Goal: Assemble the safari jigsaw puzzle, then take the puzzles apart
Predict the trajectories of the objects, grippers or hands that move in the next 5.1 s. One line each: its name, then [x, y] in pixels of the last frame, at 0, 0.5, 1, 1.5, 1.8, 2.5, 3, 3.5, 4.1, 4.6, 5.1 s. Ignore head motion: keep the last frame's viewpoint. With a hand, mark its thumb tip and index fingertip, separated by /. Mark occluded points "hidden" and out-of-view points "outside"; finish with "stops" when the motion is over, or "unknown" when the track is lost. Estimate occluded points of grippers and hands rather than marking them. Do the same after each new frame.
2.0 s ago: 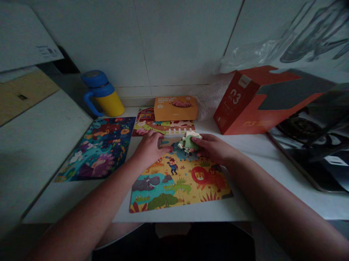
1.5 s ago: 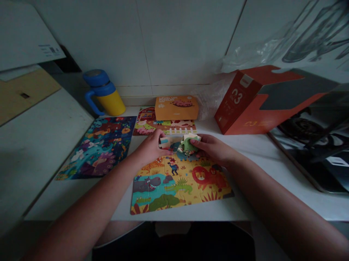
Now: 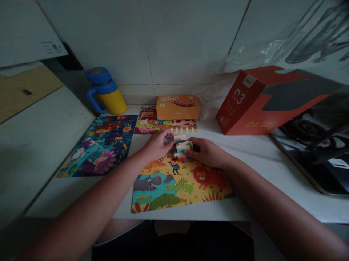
stack of jigsaw pieces: [183, 149] [184, 146] [201, 170] [198, 243] [194, 247] [180, 215] [184, 146] stops
left hand: [174, 142]/[174, 138] [176, 146]/[177, 138] [163, 137]/[165, 139] [158, 136]/[157, 141] [165, 141]/[162, 148] [164, 139]/[165, 138] [152, 155]/[147, 145] [150, 161]/[148, 145] [158, 147]/[155, 141] [165, 145]/[163, 139] [177, 154]/[168, 149]
right hand: [184, 152]/[182, 148] [184, 148]/[188, 135] [205, 173]/[195, 165] outside/[198, 259] outside [190, 228]/[177, 204] [184, 146]/[183, 144] stops

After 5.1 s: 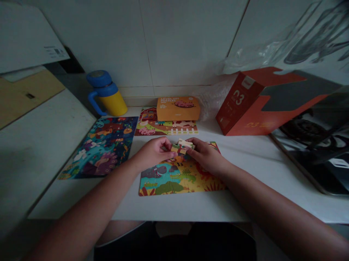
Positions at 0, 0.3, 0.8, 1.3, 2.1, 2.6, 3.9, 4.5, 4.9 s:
stack of jigsaw pieces: [184, 146] [185, 148] [180, 157] [180, 157] [179, 158] [179, 157] [179, 160] [187, 148] [184, 148]
left hand: [178, 155]/[169, 150] [180, 154]/[173, 148] [167, 155]/[167, 150] [166, 157]/[167, 150] [164, 156]/[163, 151] [172, 152]/[171, 149] [173, 148]/[171, 145] [170, 142]/[169, 140] [178, 152]/[176, 149]
right hand: [184, 148]/[182, 146] [181, 154]/[180, 150] [178, 165]/[176, 155] [178, 165]/[175, 151] [178, 166]/[175, 156] [178, 166]/[179, 148] [179, 169]/[173, 154] [183, 152]/[184, 148] [183, 153]/[183, 154]

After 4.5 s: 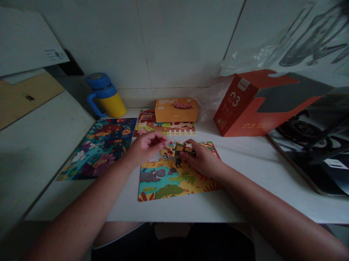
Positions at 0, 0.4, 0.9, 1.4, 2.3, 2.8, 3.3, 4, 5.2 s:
stack of jigsaw pieces: [184, 149] [181, 149] [201, 192] [178, 231] [180, 211] [178, 199] [186, 150] [187, 149] [189, 151]
left hand: [167, 144]/[166, 141] [176, 153]/[174, 150] [170, 147]/[172, 148] [172, 148]/[174, 147] [181, 156]/[179, 144] [184, 152]/[178, 143] [179, 144]/[178, 141] [172, 153]/[169, 149] [171, 176]/[171, 164]
right hand: [181, 153]/[182, 149] [180, 154]/[180, 155] [209, 202]/[197, 192] [199, 254]/[178, 232] [196, 229]/[177, 210] [194, 217]/[178, 199] [187, 158]/[187, 147] [186, 157]/[186, 150] [189, 157]/[188, 151]

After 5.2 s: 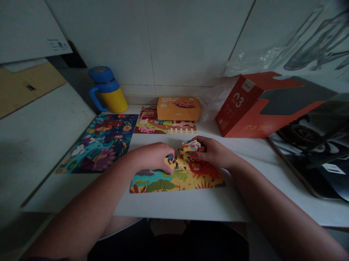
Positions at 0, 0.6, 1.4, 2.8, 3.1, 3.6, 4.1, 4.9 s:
stack of jigsaw pieces: [190, 149] [188, 152] [192, 143] [190, 151] [187, 204] [181, 213] [199, 147] [194, 142]
left hand: [171, 173]/[171, 162] [171, 148]/[174, 146] [178, 153]/[176, 151] [180, 150]/[176, 148] [172, 141]/[166, 145] [173, 144]/[168, 148] [174, 177]/[177, 159] [185, 170]/[187, 162]
right hand: [190, 155]/[188, 149] [189, 159]/[187, 152] [191, 150]/[191, 145] [186, 155]/[186, 147] [196, 215]/[180, 195] [197, 236]/[174, 207] [203, 149]/[194, 142] [193, 140]/[189, 137]

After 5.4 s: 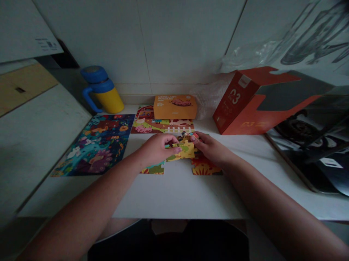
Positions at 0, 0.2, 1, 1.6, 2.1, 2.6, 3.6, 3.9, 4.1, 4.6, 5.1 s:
stack of jigsaw pieces: [190, 138] [189, 142] [197, 137] [188, 147] [187, 145] [188, 145] [189, 147] [194, 139] [193, 139] [190, 144] [190, 140]
hippo jigsaw section: [153, 165] [153, 165] [153, 165] [153, 165] [153, 165] [154, 161] [169, 157] [170, 161] stops
left hand: [181, 149]/[179, 149] [181, 149]/[178, 148] [178, 141]/[173, 139] [178, 145]/[182, 145] [149, 167]/[153, 141] [152, 169]/[155, 146] [174, 152]/[174, 148] [171, 146]/[173, 141] [179, 153]/[184, 146] [183, 145]/[179, 144] [161, 169]/[166, 153]
right hand: [190, 139]/[186, 140] [186, 148]/[185, 143] [199, 139]/[190, 134] [189, 152]/[189, 141] [186, 152]/[187, 140] [186, 151]/[187, 140] [187, 150]/[185, 142] [190, 137]/[189, 134] [188, 140]/[187, 134] [182, 150]/[184, 138] [186, 145]/[188, 134]

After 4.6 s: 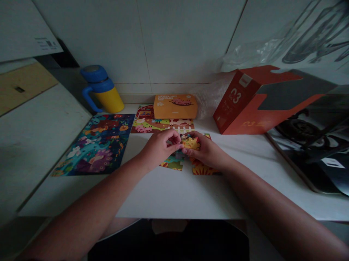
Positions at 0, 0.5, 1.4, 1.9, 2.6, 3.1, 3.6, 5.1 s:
stack of jigsaw pieces: [190, 144] [190, 139] [186, 147] [187, 144] [192, 138] [184, 153] [184, 144] [182, 146]
left hand: [183, 145]/[179, 143] [161, 168]/[166, 153] [165, 164]/[168, 156] [180, 157]/[172, 150] [172, 169]/[170, 150] [169, 152]/[170, 147] [172, 151]/[180, 137] [187, 157]/[185, 145]
right hand: [182, 150]/[184, 137] [186, 145]/[188, 133] [181, 154]/[183, 141] [183, 149]/[183, 140] [186, 143]/[190, 131] [183, 168]/[181, 147] [180, 155]/[190, 137] [172, 163]/[178, 130]

